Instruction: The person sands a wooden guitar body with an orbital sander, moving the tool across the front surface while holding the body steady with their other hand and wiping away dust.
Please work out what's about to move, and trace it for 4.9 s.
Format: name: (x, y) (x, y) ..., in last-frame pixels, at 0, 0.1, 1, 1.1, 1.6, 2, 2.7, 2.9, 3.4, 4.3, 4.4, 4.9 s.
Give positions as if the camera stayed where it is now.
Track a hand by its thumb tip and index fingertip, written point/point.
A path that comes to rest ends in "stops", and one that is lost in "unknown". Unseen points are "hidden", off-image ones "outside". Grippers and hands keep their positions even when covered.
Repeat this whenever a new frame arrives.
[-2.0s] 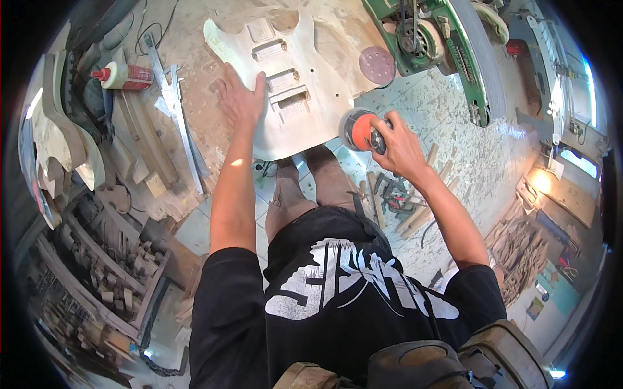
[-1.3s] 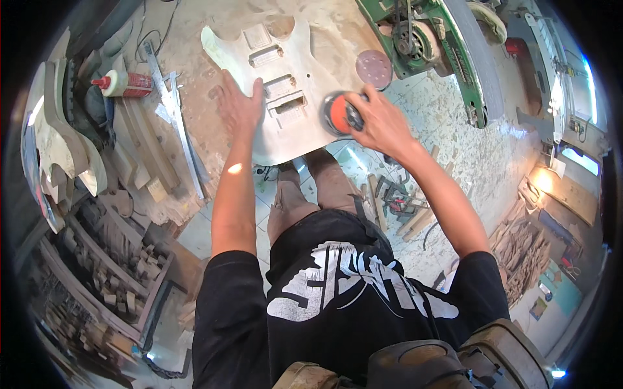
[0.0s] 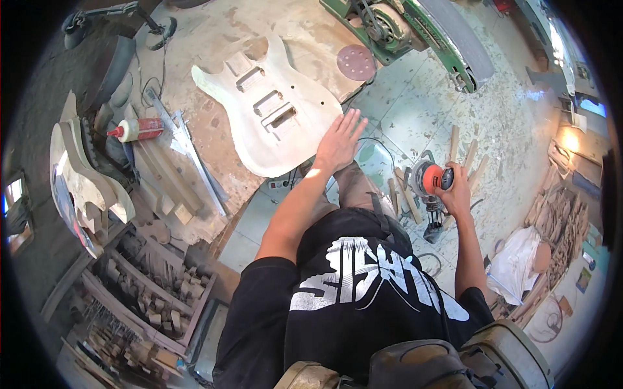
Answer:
orange and black orbital sander: (432, 179) (432, 177) (355, 153) (345, 153) (343, 152) (337, 149) (318, 107) (321, 112) (321, 110) (297, 137) (290, 141) (309, 126)
left hand: (358, 142)/(358, 115) (357, 147)/(358, 121) (264, 130)/(236, 119) stops
right hand: (437, 189)/(448, 165) (437, 188)/(447, 164) (369, 171)/(361, 145) (359, 172)/(349, 147) (353, 171)/(343, 145) (351, 169)/(342, 143) (330, 115)/(322, 86) (334, 122)/(323, 94) (334, 121)/(322, 93) (317, 152)/(296, 126) (311, 158)/(287, 136) (326, 139)/(309, 115)

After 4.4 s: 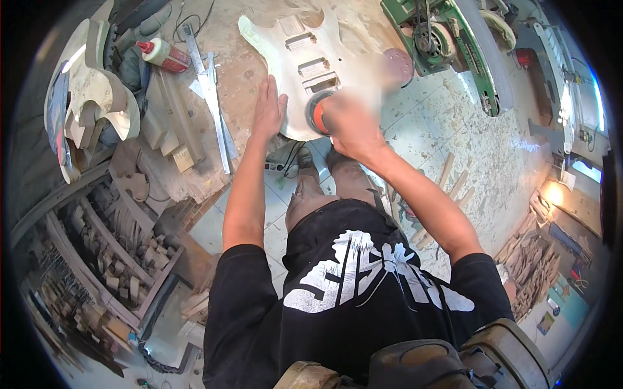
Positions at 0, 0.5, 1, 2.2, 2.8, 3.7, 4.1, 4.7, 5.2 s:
orange and black orbital sander: (325, 112) (347, 103) (363, 101) (317, 107) (418, 108) (411, 137) (386, 114) (374, 107) (373, 108)
right hand: (340, 135)/(326, 105) (358, 121)/(353, 93) (373, 118)/(367, 90) (330, 124)/(318, 94) (419, 113)/(435, 95) (418, 152)/(426, 130) (393, 138)/(387, 110) (388, 135)/(378, 109) (387, 137)/(376, 110)

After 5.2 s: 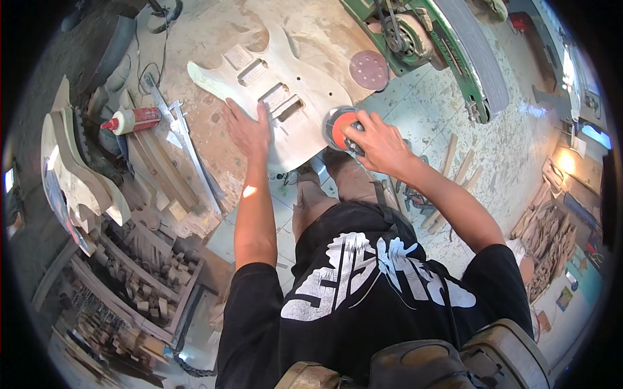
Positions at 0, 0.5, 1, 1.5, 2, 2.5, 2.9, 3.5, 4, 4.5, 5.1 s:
orange and black orbital sander: (345, 130) (335, 111) (419, 141) (427, 185) (423, 187) (422, 191) (421, 196) (424, 196) (427, 200) (422, 210) (413, 189)
pale wooden guitar body with routed cavities: (278, 100) (278, 100) (278, 100) (278, 100) (278, 100) (278, 100) (278, 100) (282, 98) (281, 101) (292, 138) (290, 146)
left hand: (261, 103)/(226, 101) (262, 103)/(227, 100) (248, 118)/(228, 110) (265, 148)/(245, 136) (279, 147)/(248, 133) (279, 143)/(248, 124) (279, 118)/(252, 98) (276, 88)/(229, 89) (271, 98)/(233, 92) (283, 124)/(283, 86) (281, 121)/(278, 85)
right hand: (364, 157)/(347, 134) (354, 125)/(337, 101) (422, 151)/(433, 125) (430, 195)/(449, 176) (425, 197)/(446, 179) (424, 202)/(446, 186) (424, 206)/(445, 190) (427, 207)/(446, 190) (427, 212)/(449, 196) (421, 222)/(444, 206) (416, 199)/(438, 176)

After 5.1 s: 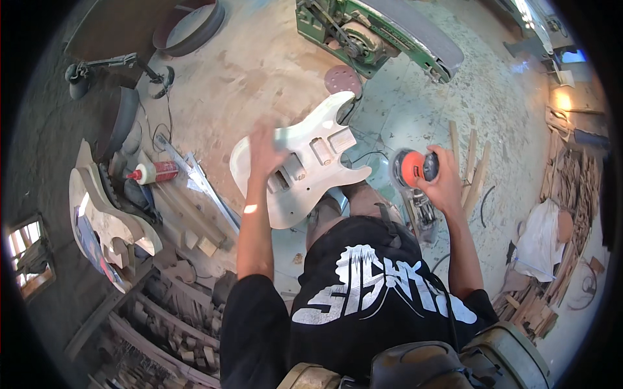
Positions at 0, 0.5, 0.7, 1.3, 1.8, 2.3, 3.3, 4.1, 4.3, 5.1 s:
orange and black orbital sander: (414, 168) (360, 93) (356, 91) (352, 94) (336, 106) (327, 116) (314, 131) (319, 126) (316, 126) (301, 135)
left hand: (283, 150)/(271, 120) (252, 153)/(230, 152) stops
right hand: (421, 176)/(431, 147) (368, 93)/(359, 65) (358, 89)/(354, 66) (351, 90)/(346, 67) (340, 103)/(328, 82) (328, 111)/(317, 91) (323, 128)/(303, 107) (325, 123)/(307, 102) (323, 126)/(306, 104) (310, 133)/(293, 110)

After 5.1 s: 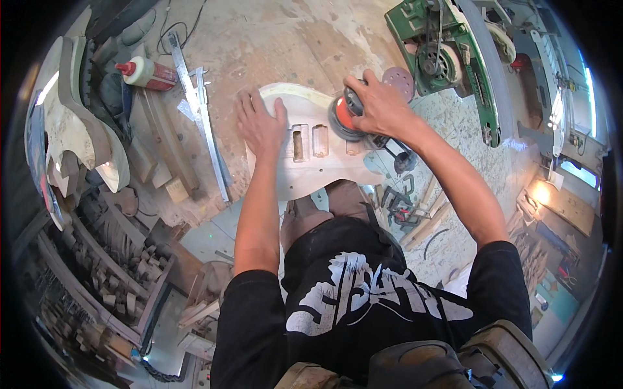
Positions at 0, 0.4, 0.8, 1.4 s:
orange and black orbital sander: (348, 113) (335, 107) stops
left hand: (278, 101)/(252, 89) (272, 101)/(252, 88) (271, 101)/(253, 88) (265, 104)/(252, 89)
right hand: (358, 116)/(354, 85) (343, 113)/(340, 81) (340, 112)/(336, 80) (337, 108)/(333, 77)

